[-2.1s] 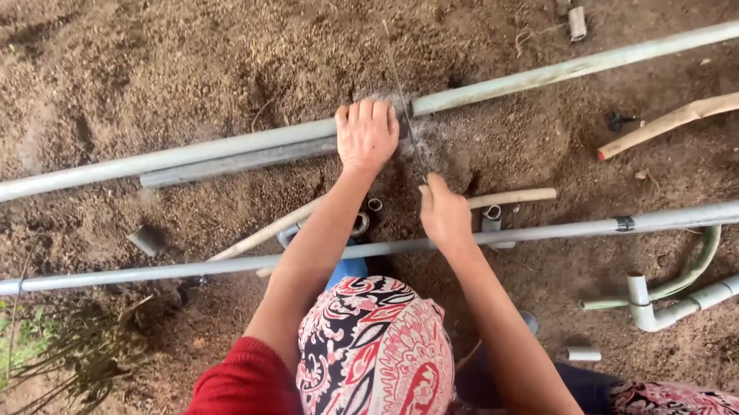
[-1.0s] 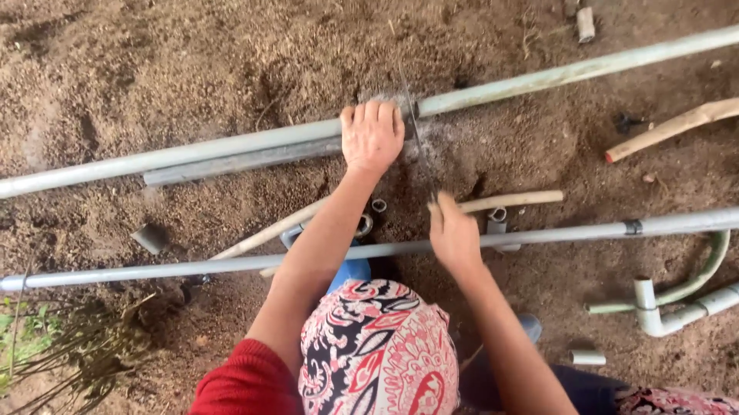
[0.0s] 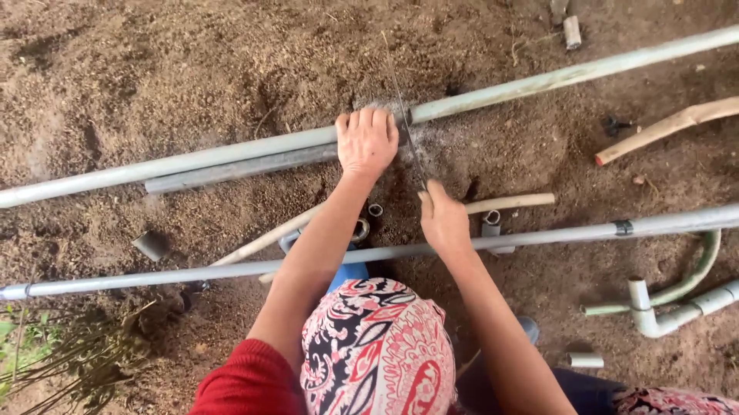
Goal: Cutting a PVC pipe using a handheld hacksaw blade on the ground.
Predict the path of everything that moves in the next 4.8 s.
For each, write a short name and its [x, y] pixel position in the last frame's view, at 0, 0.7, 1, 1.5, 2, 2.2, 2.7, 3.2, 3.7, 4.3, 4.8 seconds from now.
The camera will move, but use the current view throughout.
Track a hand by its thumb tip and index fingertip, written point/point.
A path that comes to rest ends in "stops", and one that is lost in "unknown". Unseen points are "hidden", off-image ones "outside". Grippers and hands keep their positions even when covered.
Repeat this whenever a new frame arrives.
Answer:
hacksaw blade: [405, 115] [406, 115] [408, 124] [407, 122] [407, 119] [408, 128] [408, 147] [414, 134] [413, 141] [411, 137] [407, 121]
right hand: [422, 194]/[425, 189] [420, 189]/[424, 185] [423, 204]/[425, 197] [425, 190]/[427, 188] [422, 194]/[427, 186] [426, 210]/[429, 203] [426, 202]/[428, 192] [431, 219]/[437, 207] [429, 220]/[435, 207] [426, 215]/[428, 209] [424, 193]/[425, 191]

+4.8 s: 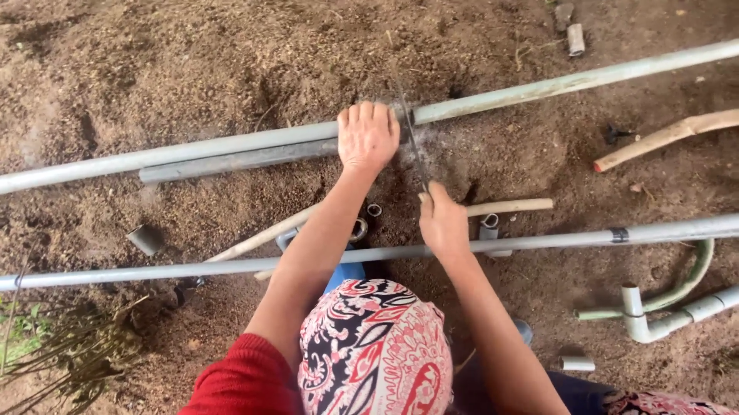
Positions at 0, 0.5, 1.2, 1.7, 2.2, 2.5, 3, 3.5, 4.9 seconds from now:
hacksaw blade: [409, 121] [409, 128] [406, 114] [412, 147] [423, 137] [414, 143] [413, 145] [407, 114] [411, 135]
right hand: [423, 195]/[425, 193] [418, 200]/[421, 196] [420, 190]/[422, 189] [422, 218]/[423, 217] [437, 210]/[439, 199] [427, 218]/[431, 208] [425, 220]/[431, 208] [423, 205]/[425, 196] [421, 208]/[425, 203]

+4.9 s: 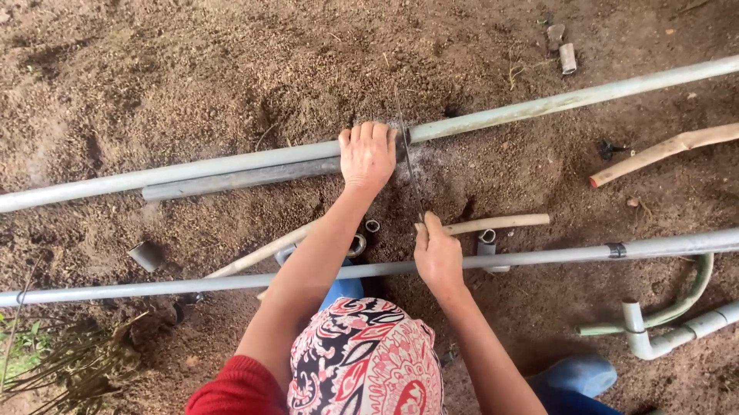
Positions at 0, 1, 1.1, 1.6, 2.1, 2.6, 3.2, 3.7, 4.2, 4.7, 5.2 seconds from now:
hacksaw blade: [408, 152] [405, 143] [406, 142] [408, 163] [404, 146] [404, 135] [408, 162] [404, 134] [401, 130] [409, 158] [409, 153]
right hand: [419, 224]/[423, 219] [419, 222]/[421, 219] [416, 215]/[416, 215] [418, 232]/[418, 230] [419, 225]/[422, 221] [422, 207]/[422, 205] [422, 239]/[421, 232] [422, 212]/[423, 209] [416, 205]/[419, 200] [420, 229]/[422, 221] [422, 226]/[424, 225]

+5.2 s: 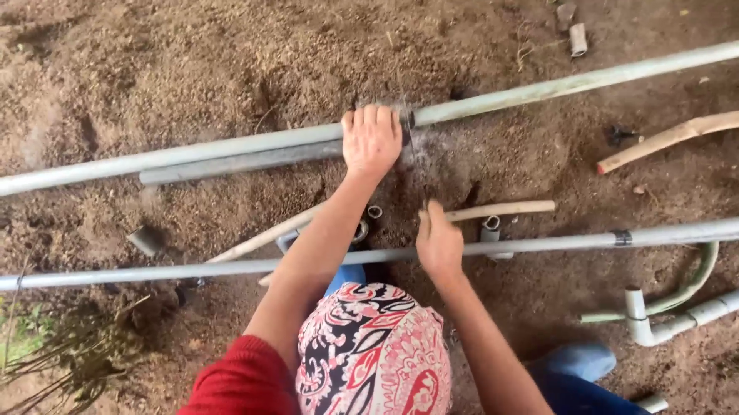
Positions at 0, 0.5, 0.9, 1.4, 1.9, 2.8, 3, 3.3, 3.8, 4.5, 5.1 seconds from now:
hacksaw blade: [412, 138] [412, 140] [410, 135] [407, 132] [404, 119] [405, 113] [408, 136] [405, 119] [409, 137] [405, 115] [411, 141]
left hand: [394, 116]/[386, 116] [394, 116]/[385, 119] [404, 154]/[381, 114] [376, 153]/[370, 121] [375, 153]/[371, 116] [375, 154]/[372, 118] [374, 155]/[371, 118] [373, 149]/[371, 123] [371, 145]/[374, 122] [370, 138]/[374, 119] [374, 144]/[374, 123]
right hand: [425, 213]/[427, 212] [423, 215]/[424, 209] [424, 216]/[426, 209] [422, 218]/[421, 209] [420, 206]/[422, 195] [417, 188]/[417, 185] [425, 225]/[426, 217] [416, 202]/[418, 194] [423, 222]/[426, 211] [416, 190]/[417, 187] [425, 220]/[428, 209]

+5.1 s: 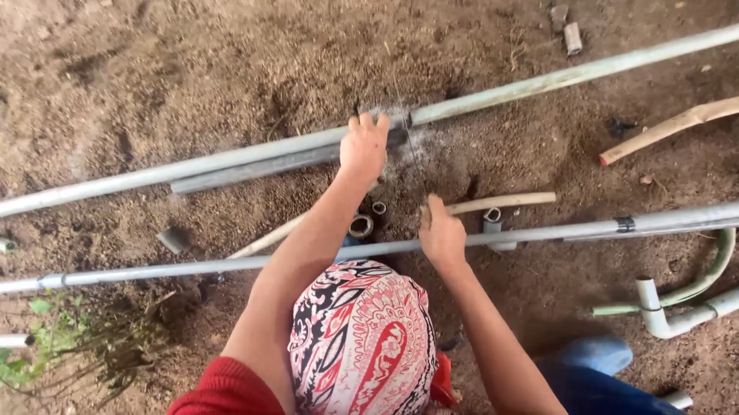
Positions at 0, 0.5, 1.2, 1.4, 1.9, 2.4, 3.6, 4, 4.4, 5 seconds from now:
hacksaw blade: [411, 138] [410, 131] [421, 159] [419, 157] [416, 157] [418, 157] [413, 148] [403, 117] [404, 117] [408, 135]
right hand: [427, 212]/[430, 202] [423, 207]/[426, 195] [431, 212]/[437, 206] [428, 215]/[433, 208] [428, 217]/[433, 212] [429, 217]/[432, 213] [428, 212]/[432, 209] [422, 182]/[423, 185] [422, 190]/[424, 177] [429, 209]/[432, 193]

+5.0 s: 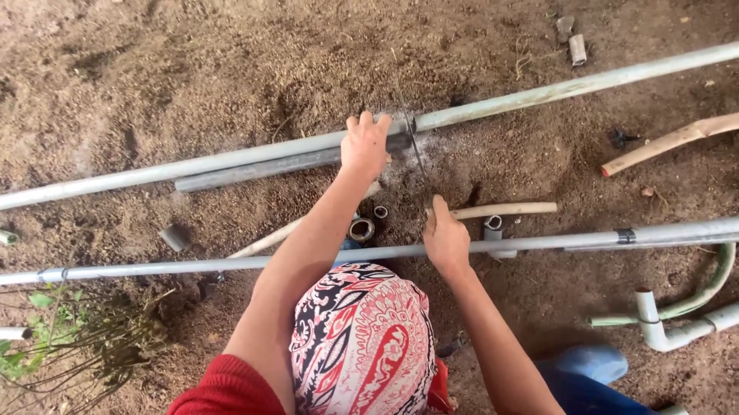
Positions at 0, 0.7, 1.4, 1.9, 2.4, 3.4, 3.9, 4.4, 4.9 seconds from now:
hacksaw blade: [413, 141] [410, 120] [415, 144] [412, 128] [409, 118] [410, 119] [414, 130] [414, 138] [415, 140]
right hand: [433, 215]/[435, 199] [427, 193]/[428, 177] [432, 217]/[434, 201] [429, 201]/[432, 184] [425, 194]/[428, 177] [426, 197]/[427, 179] [426, 200]/[428, 182] [432, 220]/[433, 203] [432, 214]/[436, 199]

